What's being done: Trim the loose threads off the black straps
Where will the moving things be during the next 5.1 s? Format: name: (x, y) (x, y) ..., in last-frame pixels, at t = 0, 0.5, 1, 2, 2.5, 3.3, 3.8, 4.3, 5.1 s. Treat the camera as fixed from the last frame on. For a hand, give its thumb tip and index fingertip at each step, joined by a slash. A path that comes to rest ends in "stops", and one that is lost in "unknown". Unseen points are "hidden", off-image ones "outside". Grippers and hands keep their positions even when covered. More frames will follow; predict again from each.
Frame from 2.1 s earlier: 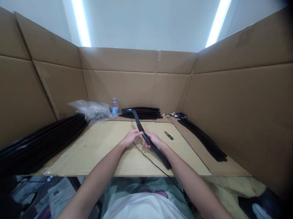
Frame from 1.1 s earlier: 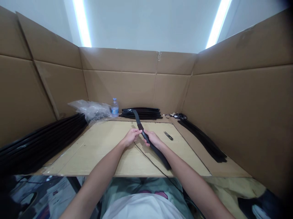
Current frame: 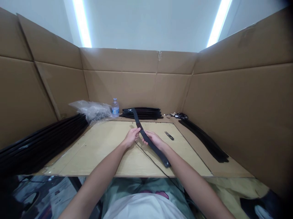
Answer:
thin black cord: (154, 163) (149, 165) (149, 165) (154, 164) (154, 164) (153, 164) (151, 166) (150, 165) (148, 165)
left hand: (140, 129)/(137, 134) (137, 127)/(135, 131) (138, 129)/(137, 132) (146, 133)/(146, 140) (145, 132)/(142, 138) (146, 133)/(143, 140) (147, 135)/(146, 141) (139, 128)/(138, 133) (133, 125)/(130, 130)
right hand: (145, 132)/(143, 134) (146, 135)/(143, 134) (144, 138)/(145, 136) (146, 131)/(145, 137) (145, 130)/(145, 136) (146, 129)/(144, 137) (146, 130)/(146, 135) (148, 131)/(144, 138) (149, 140)/(148, 140)

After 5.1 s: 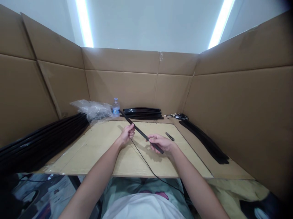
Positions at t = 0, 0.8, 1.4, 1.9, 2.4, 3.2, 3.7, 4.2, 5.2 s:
long black strap: (140, 131) (135, 127) (136, 128) (135, 129) (133, 127) (136, 130) (135, 129) (135, 130) (132, 127)
right hand: (149, 140)/(148, 140) (148, 137)/(147, 136) (147, 135)/(149, 139) (148, 139)/(152, 141) (151, 134)/(154, 138) (151, 140)/(153, 139) (149, 138)/(150, 139) (150, 138)/(151, 138) (149, 137)/(147, 136)

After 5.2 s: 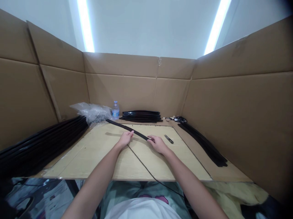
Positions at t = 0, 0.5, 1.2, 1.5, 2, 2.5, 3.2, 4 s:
right hand: (148, 140)/(147, 138) (149, 143)/(151, 142) (148, 141)/(149, 141) (149, 142)/(152, 140) (150, 139)/(151, 142) (148, 142)/(151, 142) (149, 138)/(151, 142) (149, 140)/(148, 140)

